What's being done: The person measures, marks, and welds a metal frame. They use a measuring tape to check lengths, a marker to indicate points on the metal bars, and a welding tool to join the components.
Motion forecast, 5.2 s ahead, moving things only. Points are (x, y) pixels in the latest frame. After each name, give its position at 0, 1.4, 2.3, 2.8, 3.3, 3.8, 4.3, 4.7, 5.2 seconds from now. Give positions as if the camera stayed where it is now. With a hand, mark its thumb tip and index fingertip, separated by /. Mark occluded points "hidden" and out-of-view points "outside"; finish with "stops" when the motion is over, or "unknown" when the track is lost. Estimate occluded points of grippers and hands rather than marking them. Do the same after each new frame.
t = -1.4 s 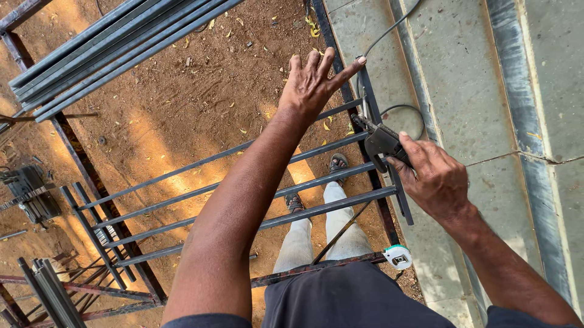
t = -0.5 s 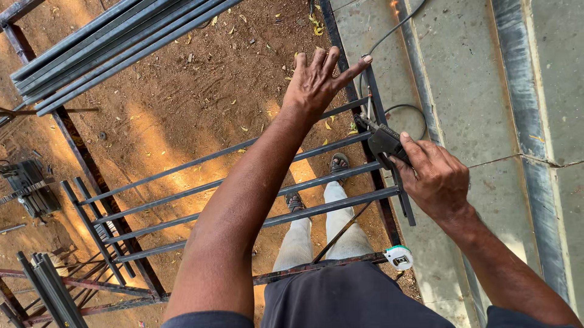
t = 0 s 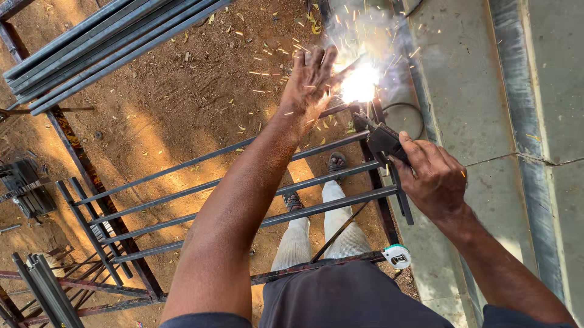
black welding electrode holder: (388, 143) (440, 30) (350, 23) outside stops
white and green tape measure: (397, 257) (397, 257) (397, 257) (397, 257) (394, 277) outside outside outside (183, 327)
left hand: (322, 77)/(349, 56) (303, 99)/(304, 97) (301, 105)/(306, 105) (313, 106)/(309, 101) (318, 94)/(322, 87) (333, 81)/(331, 79) (392, 155)/(385, 152) (376, 176)/(375, 168) (281, 207)/(295, 197)
right hand: (396, 159)/(403, 134) (426, 46)/(446, 22) (377, 38)/(377, 20) (458, 197)/(462, 190) (398, 235)/(417, 213) (422, 268)/(436, 256) (425, 271)/(429, 259) (426, 260)/(422, 251) (282, 226)/(278, 212)

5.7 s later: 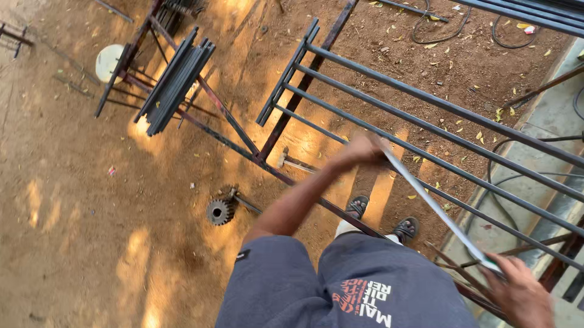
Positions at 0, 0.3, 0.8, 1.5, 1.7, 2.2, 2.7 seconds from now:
white and green tape measure: (493, 267) (491, 254) (462, 206) (475, 209) (466, 208) (465, 211) (483, 247)
left hand: (389, 153)/(386, 156) (347, 72)/(345, 74) (371, 78)/(370, 86) (346, 82)/(346, 88) (348, 81)/(348, 87) (349, 85)/(348, 87) (324, 83)/(325, 84)
right hand: (483, 272)/(487, 253) (481, 257)/(489, 243) (451, 206)/(459, 194) (464, 209)/(469, 196) (458, 212)/(462, 199) (458, 213)/(462, 202) (476, 248)/(479, 235)

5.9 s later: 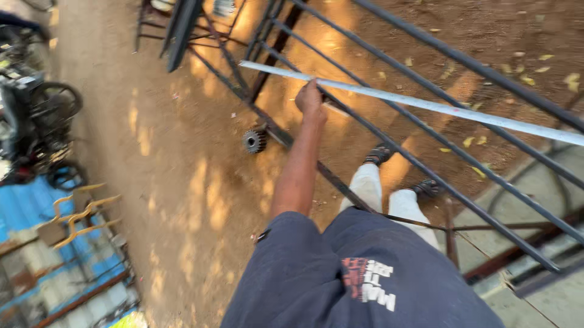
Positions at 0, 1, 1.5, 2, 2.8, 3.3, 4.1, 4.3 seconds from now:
white and green tape measure: hidden outside outside (515, 217) outside (439, 322) (439, 316) (439, 316)
left hand: (310, 80)/(313, 86) (265, 115)/(270, 120) (263, 118)/(268, 121) (313, 130)/(321, 129) (329, 193)/(330, 188) (324, 201)/(325, 196) (325, 165)/(325, 159) (311, 166)/(310, 161)
right hand: (546, 82)/(533, 69) outside outside (514, 219)/(498, 206) (463, 322)/(475, 323) (445, 324)/(456, 325) outside outside

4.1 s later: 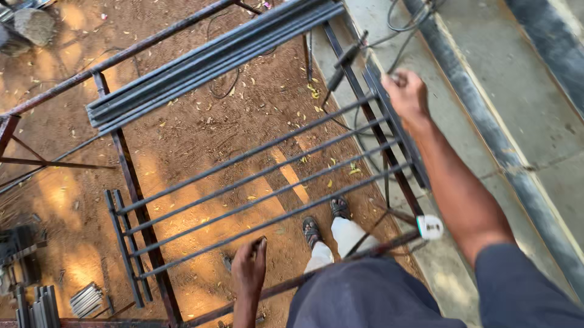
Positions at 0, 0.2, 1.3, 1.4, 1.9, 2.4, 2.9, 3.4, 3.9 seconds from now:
black welding electrode holder: (346, 59) (346, 59) hidden hidden outside (356, 280) (326, 293) (346, 284) (343, 288)
left hand: (262, 244)/(258, 241) (258, 258)/(254, 256) (252, 246)/(249, 243) (252, 251)/(249, 246) (228, 262)/(225, 257) (179, 300)/(175, 296) (162, 281)/(161, 272) (173, 262)/(173, 264) (178, 260)/(180, 264)
right hand: (386, 79)/(397, 73) (354, 48)/(376, 50) unknown

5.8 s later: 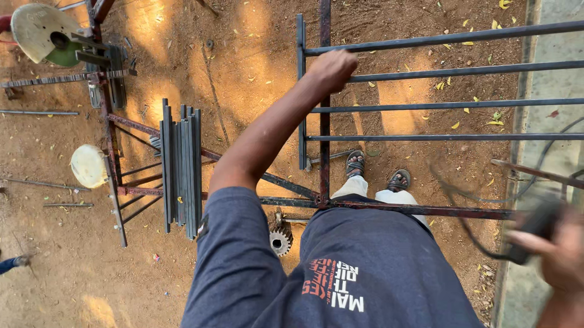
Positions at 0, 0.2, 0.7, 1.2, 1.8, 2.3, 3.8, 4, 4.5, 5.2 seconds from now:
black welding electrode holder: (538, 226) (388, 171) (339, 108) (311, 91) (303, 91) (307, 90) (298, 95) (301, 95) (298, 100) (302, 114)
left hand: (343, 66)/(343, 73) (393, 43)/(386, 51) (418, 52)/(414, 48) (397, 45)/(394, 47) (396, 48)/(393, 48) (393, 53)/(396, 50) (394, 56)/(396, 54) (399, 56)/(399, 55) (391, 61)/(392, 56) (387, 45)/(387, 41)
right hand: (516, 228)/(571, 204) (380, 205)/(392, 160) (330, 151)/(338, 118) (290, 110)/(325, 73) (279, 109)/(313, 77) (284, 108)/(318, 81) (277, 114)/(301, 84) (279, 114)/(304, 84) (278, 117)/(307, 88) (282, 137)/(314, 103)

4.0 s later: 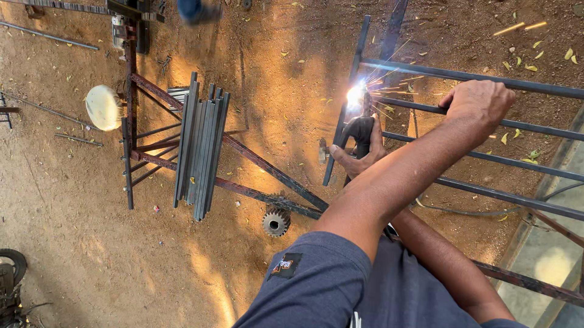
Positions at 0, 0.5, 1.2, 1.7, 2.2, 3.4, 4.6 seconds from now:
black welding electrode holder: (361, 130) (355, 133) (356, 151) (352, 154) (353, 154) (354, 157) outside
left hand: (490, 106)/(491, 102) (478, 108)/(481, 101) (482, 88)/(482, 81) (481, 100)/(483, 95) (489, 97)/(487, 96) (483, 96)/(478, 90) (510, 149)/(508, 151)
right hand: (331, 149)/(367, 114) (328, 150)/(368, 117) (328, 175)/(371, 137) (325, 174)/(370, 137) (324, 177)/(373, 140) (329, 196)/(363, 153) outside

